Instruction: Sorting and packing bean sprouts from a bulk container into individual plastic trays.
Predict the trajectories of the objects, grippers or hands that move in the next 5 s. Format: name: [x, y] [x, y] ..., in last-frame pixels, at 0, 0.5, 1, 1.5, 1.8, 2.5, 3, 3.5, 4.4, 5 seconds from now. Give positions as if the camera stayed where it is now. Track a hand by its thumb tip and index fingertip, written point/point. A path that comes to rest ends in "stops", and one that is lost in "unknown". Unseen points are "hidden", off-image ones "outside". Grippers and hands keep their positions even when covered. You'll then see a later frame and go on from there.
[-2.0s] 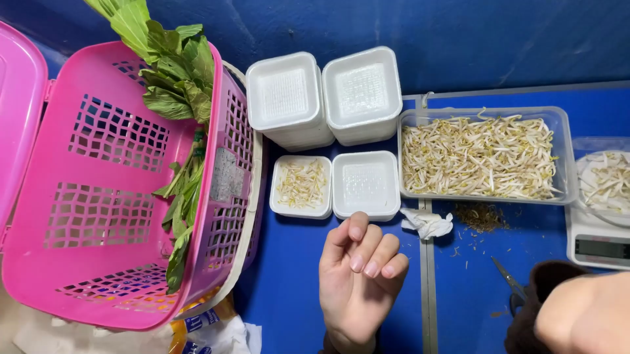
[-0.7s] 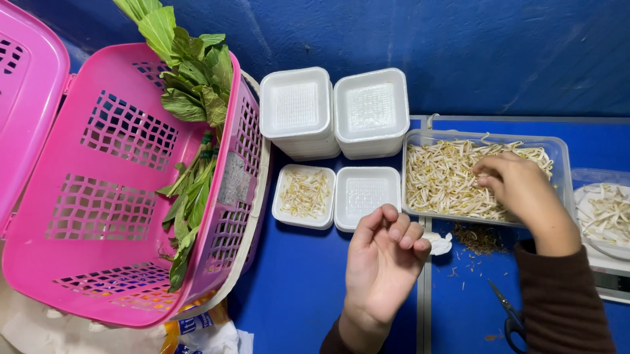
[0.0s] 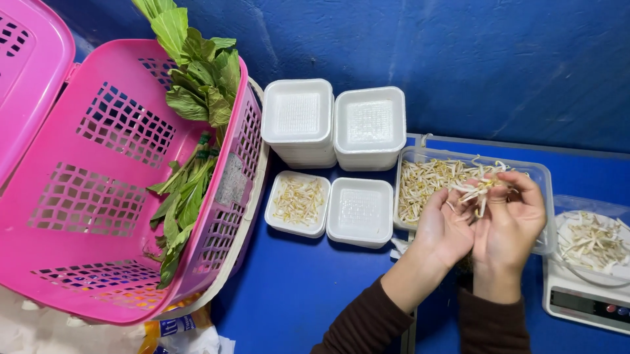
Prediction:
handful of bean sprouts: [478, 192] [442, 193] [441, 203] [449, 211] [453, 217] [470, 229] stops
left hand: [449, 188]/[469, 180] [442, 178]/[458, 176] [443, 182]/[455, 184] [454, 183]/[471, 177] [461, 189]/[483, 181] [476, 205]/[508, 198] [473, 203]/[510, 197] [476, 205]/[512, 199] [470, 201]/[506, 195] [471, 206]/[516, 204]
right hand: [487, 187]/[501, 174] [465, 190]/[473, 179] [467, 186]/[471, 178] [472, 190]/[473, 183] [486, 195]/[487, 187] [501, 211]/[492, 204] [508, 214]/[505, 212] [509, 219]/[499, 213] [500, 218]/[501, 213] [523, 209]/[528, 212]

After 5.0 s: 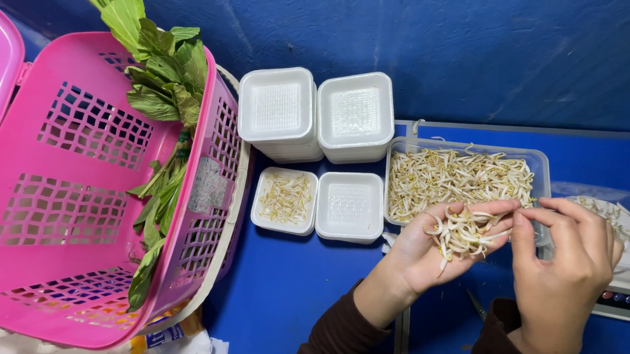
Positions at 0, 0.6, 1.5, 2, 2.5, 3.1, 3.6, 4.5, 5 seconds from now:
handful of bean sprouts: [463, 234] [462, 235] [459, 233] [486, 247] [480, 245] [482, 254] [474, 262] [467, 244] [470, 248]
left hand: [464, 208]/[512, 206] [465, 209]/[513, 208] [462, 207]/[507, 200] [491, 220]/[511, 220] [489, 220]/[535, 222] [490, 224]/[539, 231] [484, 229]/[538, 237] [471, 216]/[519, 215] [478, 219]/[515, 213]
right hand: [520, 210]/[526, 214] [541, 208]/[540, 209] [577, 221]/[581, 225] [512, 216]/[513, 203] [560, 214]/[560, 225] [558, 204]/[559, 217] [572, 209]/[566, 220] [624, 223]/outside [499, 223]/[503, 218]

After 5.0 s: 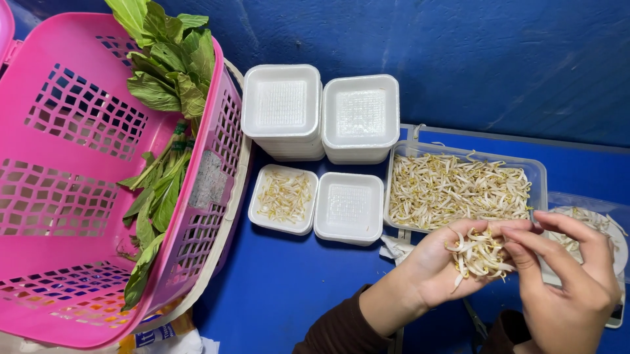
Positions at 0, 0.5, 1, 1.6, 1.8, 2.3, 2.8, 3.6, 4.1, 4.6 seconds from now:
handful of bean sprouts: [479, 255] [486, 265] [487, 260] [477, 251] [474, 251] [469, 249] [470, 246] [466, 240] [469, 249] [480, 264]
left hand: [488, 226]/[526, 222] [504, 233]/[523, 236] [497, 228]/[540, 238] [486, 220]/[530, 219] [483, 220]/[526, 217] [476, 219]/[522, 214] [475, 216]/[524, 215] [468, 212]/[512, 204] [485, 217]/[522, 213] [495, 222]/[532, 221]
right hand: [512, 232]/[517, 226] [497, 235]/[504, 230] [549, 221]/[550, 213] [554, 224]/[557, 223] [551, 225]/[549, 226] [565, 225]/[561, 221] [566, 235]/[574, 220] [619, 235]/outside [501, 237]/[502, 229] [480, 238]/[478, 230]

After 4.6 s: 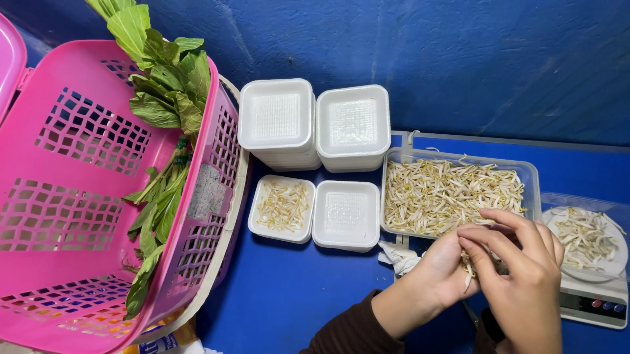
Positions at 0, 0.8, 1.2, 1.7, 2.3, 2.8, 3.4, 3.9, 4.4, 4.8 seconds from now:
handful of bean sprouts: [470, 264] [464, 249] [463, 249] [462, 250] [448, 240] [450, 243] [455, 246] [463, 250] [453, 240] [439, 234]
left hand: [482, 222]/[517, 219] [469, 219]/[509, 216] [469, 218]/[505, 215] [467, 220]/[505, 216] [451, 210]/[491, 200] [455, 210]/[494, 206] [460, 213]/[501, 211] [468, 217]/[510, 216] [446, 202]/[490, 197] [432, 202]/[475, 191]
right hand: [466, 238]/[463, 230] [536, 215]/[548, 207] [518, 218]/[521, 211] [527, 218]/[525, 214] [529, 254]/[522, 248] [507, 264]/[499, 263] [505, 260]/[505, 251] [571, 240]/[577, 238] [487, 250]/[491, 235] [449, 244]/[440, 238]

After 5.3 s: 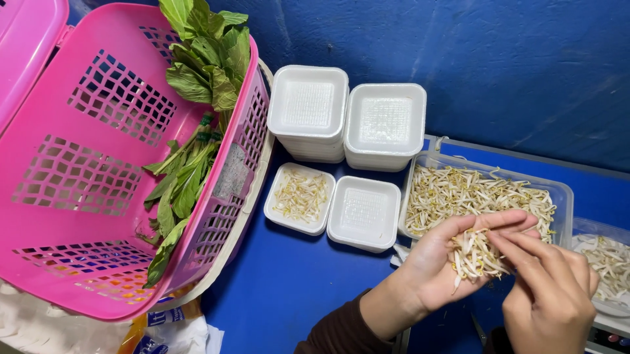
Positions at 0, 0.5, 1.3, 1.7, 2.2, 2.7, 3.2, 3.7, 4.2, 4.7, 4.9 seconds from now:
handful of bean sprouts: [476, 255] [487, 252] [494, 260] [499, 260] [496, 272] [501, 275] [501, 274] [479, 253] [472, 256] [461, 252] [448, 249]
left hand: [481, 218]/[524, 216] [493, 225]/[534, 228] [499, 232]/[539, 234] [504, 235]/[541, 234] [498, 234]/[542, 234] [505, 241]/[560, 255] [507, 244]/[555, 256] [480, 221]/[528, 225] [479, 218]/[494, 226] [455, 213]/[479, 221] [450, 211]/[464, 222]
right hand: [524, 251]/[496, 233] [469, 252]/[471, 244] [475, 252]/[477, 249] [478, 250]/[481, 244] [522, 254]/[527, 252] [580, 237]/[588, 246] [594, 240]/[595, 252] [569, 294]/[554, 294] [571, 274]/[565, 271] [450, 291]/[439, 284] [449, 280]/[454, 276]

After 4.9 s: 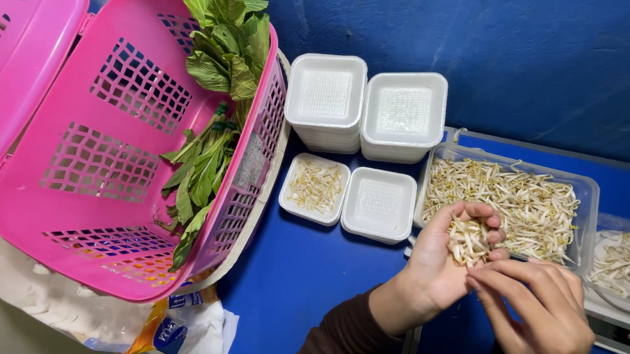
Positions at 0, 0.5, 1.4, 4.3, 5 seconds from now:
handful of bean sprouts: [468, 241] [451, 235] [497, 273] hidden [497, 321]
left hand: [471, 203]/[485, 213] [451, 199]/[456, 212] [502, 230]/[566, 234] [527, 336]/[563, 334] [507, 315]/[521, 281]
right hand: [470, 271]/[474, 267] [510, 260]/[508, 263] [600, 234]/[600, 246] unknown

